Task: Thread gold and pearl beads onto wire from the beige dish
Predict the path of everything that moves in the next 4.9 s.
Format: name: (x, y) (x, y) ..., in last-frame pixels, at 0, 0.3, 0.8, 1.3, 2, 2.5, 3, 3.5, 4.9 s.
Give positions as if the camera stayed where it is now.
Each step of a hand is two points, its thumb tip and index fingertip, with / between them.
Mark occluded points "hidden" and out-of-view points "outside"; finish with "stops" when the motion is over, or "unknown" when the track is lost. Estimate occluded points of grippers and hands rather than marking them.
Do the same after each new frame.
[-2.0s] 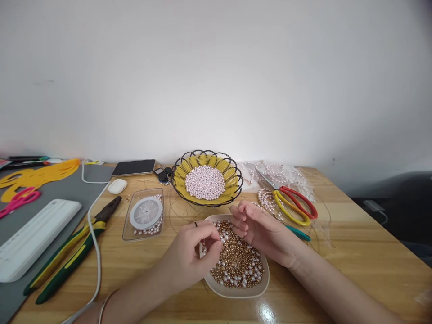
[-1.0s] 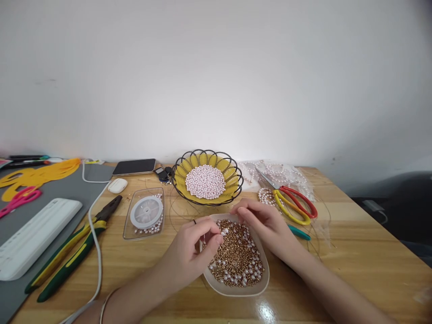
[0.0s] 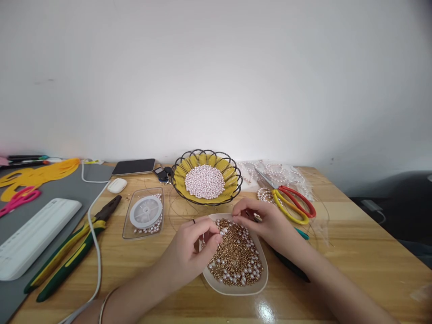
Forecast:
pearl bead: hidden (241, 211) (243, 207) (242, 208) (243, 207) (243, 208) (242, 210) (230, 226) (230, 228)
right hand: (231, 219)/(234, 221) (241, 210)/(239, 208) (244, 207)/(242, 205) (243, 208)/(239, 205) (244, 207)/(241, 205) (245, 209)/(242, 207) (244, 211)/(240, 207) (241, 205)/(233, 216) (227, 242)/(230, 246)

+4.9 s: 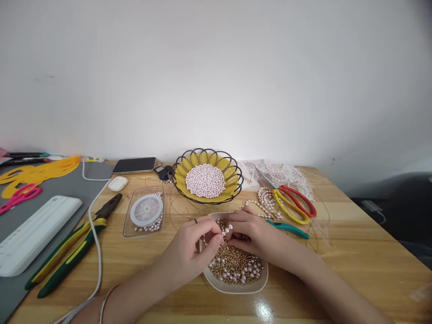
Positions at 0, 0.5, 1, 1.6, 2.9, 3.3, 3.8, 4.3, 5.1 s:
right hand: (227, 240)/(230, 244) (233, 212)/(238, 219) (242, 202)/(247, 217) (245, 202)/(248, 213) (246, 204)/(242, 210) (243, 205)/(241, 211) (244, 206)/(241, 211) (241, 204)/(237, 211) (227, 226)/(223, 227)

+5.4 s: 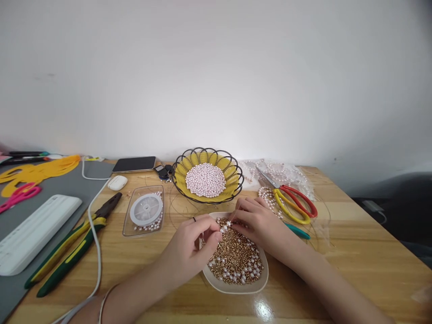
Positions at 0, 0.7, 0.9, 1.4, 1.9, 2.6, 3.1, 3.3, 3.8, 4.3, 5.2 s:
pearl bead: hidden (244, 208) (247, 205) (245, 205) (245, 208) (246, 209) (233, 220) stops
right hand: (232, 222)/(231, 223) (244, 210)/(243, 205) (247, 208)/(244, 200) (245, 207)/(244, 204) (244, 209)/(244, 207) (246, 212)/(246, 211) (245, 204)/(238, 211) (231, 218)/(236, 226) (231, 236)/(235, 233) (235, 224)/(237, 230) (236, 235)/(238, 240)

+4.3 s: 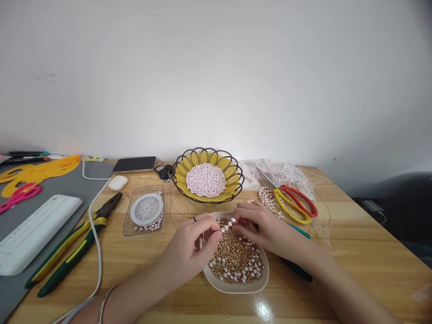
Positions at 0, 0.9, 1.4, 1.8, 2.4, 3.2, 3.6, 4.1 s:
right hand: (235, 224)/(237, 230) (236, 234)/(238, 239) (237, 226)/(238, 233) (244, 207)/(248, 208) (249, 203)/(247, 201) (248, 202)/(245, 202) (247, 202)/(247, 208) (245, 205)/(243, 209)

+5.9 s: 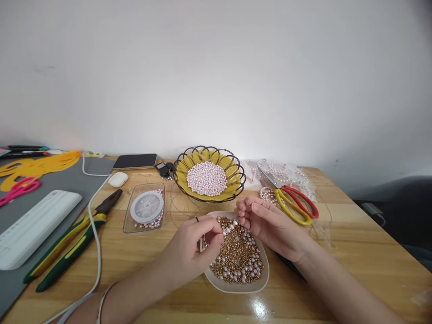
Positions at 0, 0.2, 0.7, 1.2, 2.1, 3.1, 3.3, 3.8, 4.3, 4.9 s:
pearl bead: hidden hidden hidden hidden hidden hidden hidden (241, 213) (249, 209) (249, 207)
right hand: (249, 205)/(246, 208) (249, 203)/(247, 208) (248, 205)/(244, 208) (247, 207)/(244, 209) (236, 221)/(244, 226) (245, 230)/(246, 233) (240, 229)/(241, 232) (240, 216)/(240, 217) (247, 211)/(249, 211) (248, 208)/(250, 208)

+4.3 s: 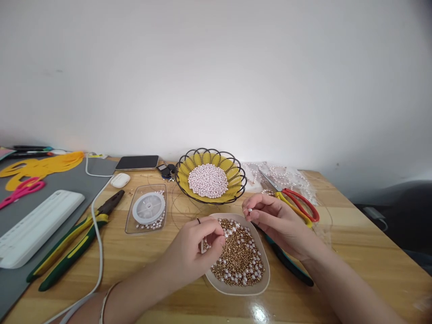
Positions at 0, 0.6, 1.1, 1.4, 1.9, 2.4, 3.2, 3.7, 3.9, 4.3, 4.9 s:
pearl bead: (250, 211) (250, 209) (250, 211) (250, 211) (250, 211) (249, 213) (240, 217) stops
right hand: (248, 213)/(250, 213) (250, 210)/(251, 210) (248, 213)/(245, 210) (249, 213)/(245, 208) (248, 214)/(245, 209) (249, 215)/(243, 213) (243, 211)/(243, 220) (235, 236)/(235, 240) (234, 235)/(236, 243) (234, 236)/(234, 240) (238, 243)/(238, 249)

